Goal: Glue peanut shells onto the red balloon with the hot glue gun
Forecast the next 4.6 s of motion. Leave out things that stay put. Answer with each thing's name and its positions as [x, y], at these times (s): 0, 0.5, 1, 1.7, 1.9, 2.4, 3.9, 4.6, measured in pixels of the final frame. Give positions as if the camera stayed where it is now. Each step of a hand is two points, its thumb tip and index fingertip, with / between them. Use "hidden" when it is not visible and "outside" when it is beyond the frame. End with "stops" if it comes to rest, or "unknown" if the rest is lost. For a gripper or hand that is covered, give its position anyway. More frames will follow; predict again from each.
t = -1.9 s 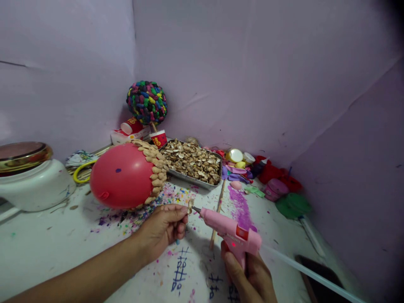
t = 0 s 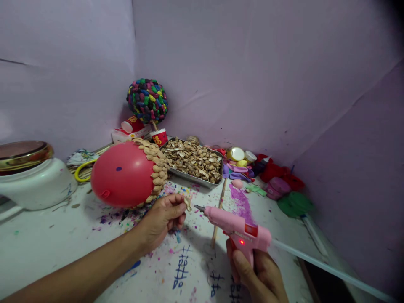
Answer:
pink hot glue gun: [241, 231] [236, 233] [236, 232] [236, 232] [235, 232] [236, 232] [251, 207] [238, 202]
peanut shell: [188, 203] [189, 203] [189, 202] [188, 201] [187, 201] [188, 202] [188, 203] [180, 208]
left hand: [191, 205]/[185, 205] [191, 206]/[185, 205] [190, 205]/[185, 204] [191, 202]/[186, 203] [190, 203]/[185, 204] [190, 203]/[185, 204] [188, 203]/[183, 205] [175, 208]/[185, 208]
right hand: [235, 248]/[228, 241] [232, 249]/[225, 249] [230, 249]/[224, 252] [231, 249]/[230, 266] [232, 249]/[229, 258] [232, 249]/[226, 251] [246, 221]/[246, 222] [225, 197]/[228, 188]

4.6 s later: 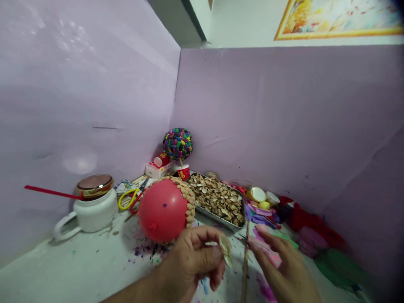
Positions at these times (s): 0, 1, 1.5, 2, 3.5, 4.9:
red balloon partly covered with peanut shells: [166, 210] [172, 226] [181, 250] [176, 255] [173, 262] [184, 268]
pink hot glue gun: [268, 253] [277, 269] stops
peanut shell: [226, 251] [149, 183] [168, 239] [155, 261] [159, 252] [189, 256]
left hand: [227, 251]/[227, 252] [151, 186]/[149, 185] [169, 240]/[168, 242] [155, 255]/[157, 264] [155, 246]/[147, 260] [172, 260]/[182, 230]
right hand: [254, 245]/[255, 235] [204, 217]/[195, 210] [211, 236]/[207, 219] [198, 250]/[206, 224] [190, 261]/[204, 229] [206, 269]/[197, 260]

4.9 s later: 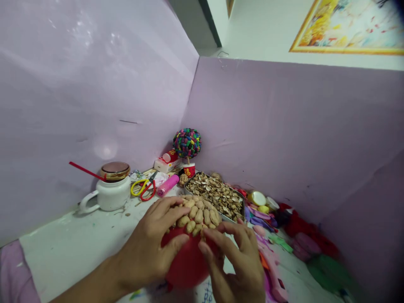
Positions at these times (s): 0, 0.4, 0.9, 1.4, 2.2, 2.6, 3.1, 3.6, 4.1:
peanut shell: [197, 231] [200, 233] [201, 234] [206, 238] [205, 237] [203, 236] [202, 238] [202, 238] [202, 241]
left hand: [182, 233]/[192, 211] [184, 239]/[193, 217] [184, 238]/[192, 220] [183, 236]/[191, 216] [181, 233]/[190, 213] [181, 233]/[188, 212] [179, 235]/[188, 215] [178, 237]/[186, 217] [178, 238]/[186, 219]
right hand: [210, 242]/[204, 233] [208, 237]/[208, 236] [209, 236]/[208, 234] [223, 243]/[207, 234] [219, 234]/[212, 232] [213, 235]/[209, 232] [213, 240]/[209, 233] [206, 241]/[208, 232] [211, 242]/[207, 234]

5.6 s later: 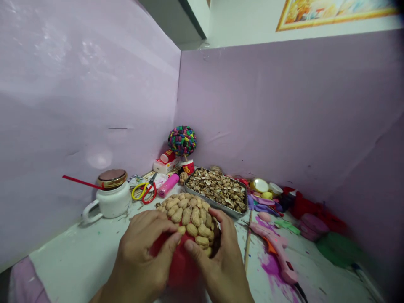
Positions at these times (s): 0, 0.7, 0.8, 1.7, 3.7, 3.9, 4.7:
red balloon partly covered with peanut shells: [185, 239] [187, 238] [187, 238] [189, 238] [186, 207] [194, 203] [189, 214]
peanut shell: [181, 231] [183, 237] [183, 236] [186, 228] [189, 193] [202, 193] [200, 204]
left hand: [178, 233]/[178, 235] [177, 238]/[180, 243] [178, 238]/[179, 243] [175, 237]/[188, 237] unknown
right hand: [191, 238]/[209, 209] [198, 232]/[213, 208] [198, 233]/[213, 209] [197, 235]/[212, 209] [205, 188]/[200, 184] [209, 195]/[204, 188] [204, 205]/[204, 205]

